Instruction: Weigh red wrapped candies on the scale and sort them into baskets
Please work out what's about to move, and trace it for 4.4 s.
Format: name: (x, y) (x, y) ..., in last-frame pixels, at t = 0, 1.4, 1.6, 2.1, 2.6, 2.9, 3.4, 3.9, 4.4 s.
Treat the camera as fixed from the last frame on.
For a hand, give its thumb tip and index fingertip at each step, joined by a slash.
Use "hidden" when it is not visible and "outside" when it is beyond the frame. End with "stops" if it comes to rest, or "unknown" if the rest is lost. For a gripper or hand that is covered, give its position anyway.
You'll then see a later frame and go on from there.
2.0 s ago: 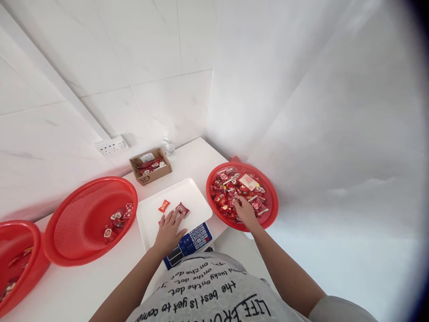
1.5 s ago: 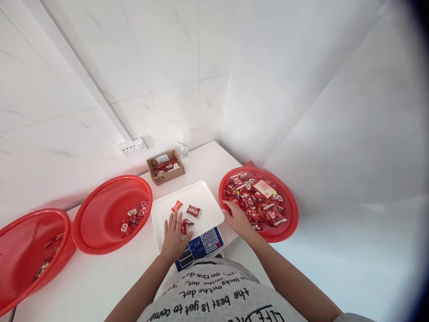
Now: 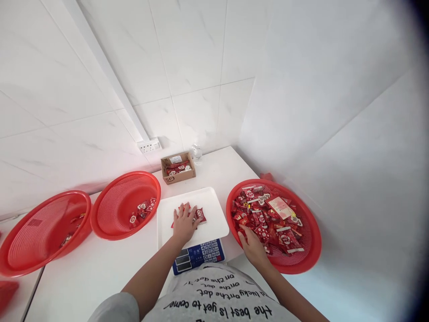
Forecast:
red plastic basket: (126, 205) (126, 205) (126, 205) (126, 205) (126, 205) (126, 205) (126, 205) (126, 205) (121, 212)
orange-red wrapped candy: hidden hidden hidden hidden hidden (252, 225) (197, 228) stops
left hand: (200, 218)/(196, 207) (172, 253)/(171, 238) (164, 257)/(164, 242) (161, 256)/(162, 242) (164, 251)/(164, 238) (167, 249)/(167, 235) (165, 247)/(166, 234) (141, 236)/(138, 227) (121, 242)/(121, 238)
right hand: (240, 232)/(238, 225) (242, 232)/(240, 234) unknown

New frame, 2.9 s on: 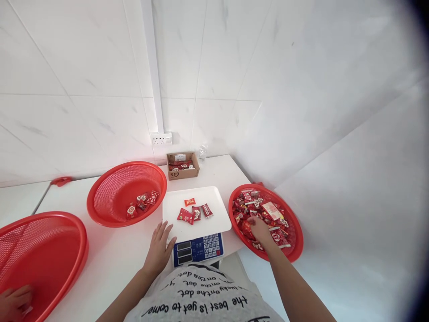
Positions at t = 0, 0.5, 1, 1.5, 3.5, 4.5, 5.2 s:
red plastic basket: (127, 193) (127, 193) (127, 193) (124, 199) (113, 190) (24, 219) (25, 221)
red plastic basket: (38, 268) (38, 268) (38, 268) (38, 268) (38, 268) (38, 268) (116, 223)
orange-red wrapped candy: (250, 223) (200, 222) stops
left hand: (173, 238)/(173, 226) (172, 236)/(171, 224) (145, 224)/(141, 216) (123, 229)/(120, 226) unknown
right hand: (250, 225)/(246, 222) (233, 220)/(233, 212) (238, 223)/(238, 219) (238, 223)/(237, 220) stops

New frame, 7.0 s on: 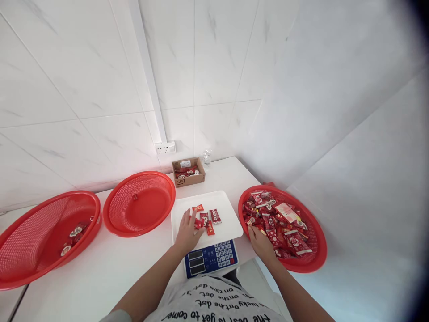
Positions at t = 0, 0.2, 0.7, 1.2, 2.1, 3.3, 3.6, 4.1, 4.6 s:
dark red candy packet: (214, 216) (214, 216) (216, 218) (198, 199) hidden hidden hidden hidden hidden
red patterned candy packet: (198, 223) hidden hidden hidden (136, 226) hidden hidden hidden hidden
left hand: (202, 225)/(195, 209) (217, 221)/(206, 204) (220, 222)/(215, 213) (199, 200)/(196, 200) (210, 234)/(218, 232) (145, 208)/(137, 203) (143, 204)/(137, 202) (148, 200)/(145, 199) (154, 216)/(154, 212)

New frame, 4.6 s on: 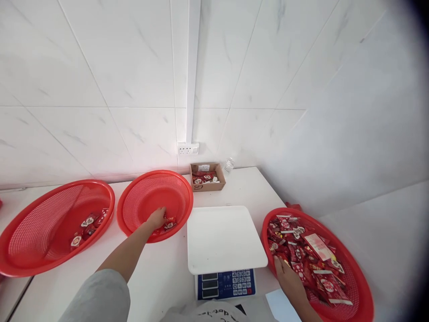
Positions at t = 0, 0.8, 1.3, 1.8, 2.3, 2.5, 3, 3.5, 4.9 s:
small red wrapped candy: hidden (164, 209) (176, 219) (228, 260) (253, 285) (255, 285) (257, 291) (258, 300) (257, 305)
left hand: (167, 219)/(166, 214) (164, 210)/(165, 206) (181, 218)/(179, 218) (229, 259)/(223, 252) (252, 283)/(242, 289) (249, 278)/(240, 295) (258, 293)/(247, 300) (261, 301)/(251, 308) (264, 307)/(249, 315)
right hand: (274, 262)/(271, 258) (275, 259)/(269, 259) (275, 257)/(269, 257) (260, 261)/(251, 253) (255, 274)/(251, 285) (254, 274)/(254, 289) (255, 283)/(258, 298) (260, 295)/(255, 299) (263, 295)/(258, 311)

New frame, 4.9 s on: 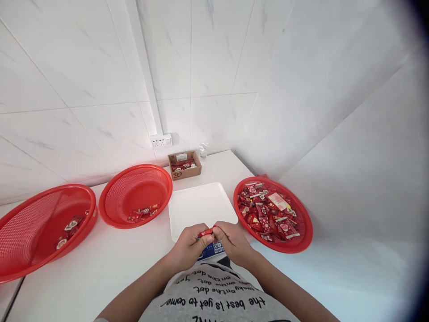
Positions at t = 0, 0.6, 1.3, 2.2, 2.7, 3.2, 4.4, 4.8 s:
red plastic basket: (136, 196) (136, 196) (136, 196) (136, 196) (137, 195) (127, 191) (123, 191) (123, 191)
small red wrapped candy: (206, 232) (204, 228) (146, 209) hidden hidden hidden hidden hidden
left hand: (213, 233)/(207, 245) (210, 227)/(205, 244) (148, 210)/(150, 205) (160, 209)/(158, 207) (159, 210)/(159, 207) (140, 214)/(142, 208) unknown
right hand: (214, 227)/(215, 242) (210, 227)/(208, 241) (248, 220)/(246, 216) (250, 223)/(248, 227) unknown

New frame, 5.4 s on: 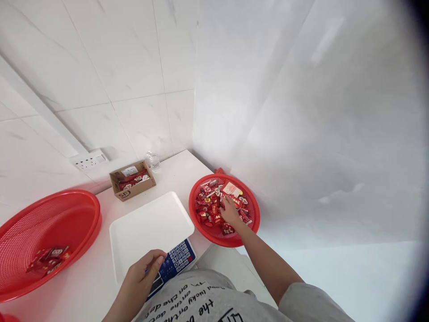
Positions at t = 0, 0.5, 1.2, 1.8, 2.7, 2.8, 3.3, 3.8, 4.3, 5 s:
bright red wrapped candy: hidden hidden hidden (206, 219) (181, 236) (178, 236) (169, 236) (163, 234) hidden hidden
bright red wrapped candy: hidden hidden hidden (210, 233) (197, 242) (200, 235) hidden hidden hidden hidden
left hand: (164, 256)/(168, 259) (174, 247)/(177, 250) (175, 253)/(179, 254) (190, 235)/(191, 234) (183, 233)/(182, 239) (181, 232)/(180, 238) (173, 231)/(169, 238) (171, 231)/(168, 234) (154, 237)/(155, 236) (158, 239)/(156, 229)
right hand: (222, 208)/(220, 196) (217, 229)/(208, 213) (214, 211)/(214, 210) (200, 225)/(196, 219) (185, 235)/(188, 235) (191, 227)/(192, 226) (208, 221)/(207, 211) (199, 230)/(198, 222) (205, 226)/(201, 220) (216, 233)/(209, 218)

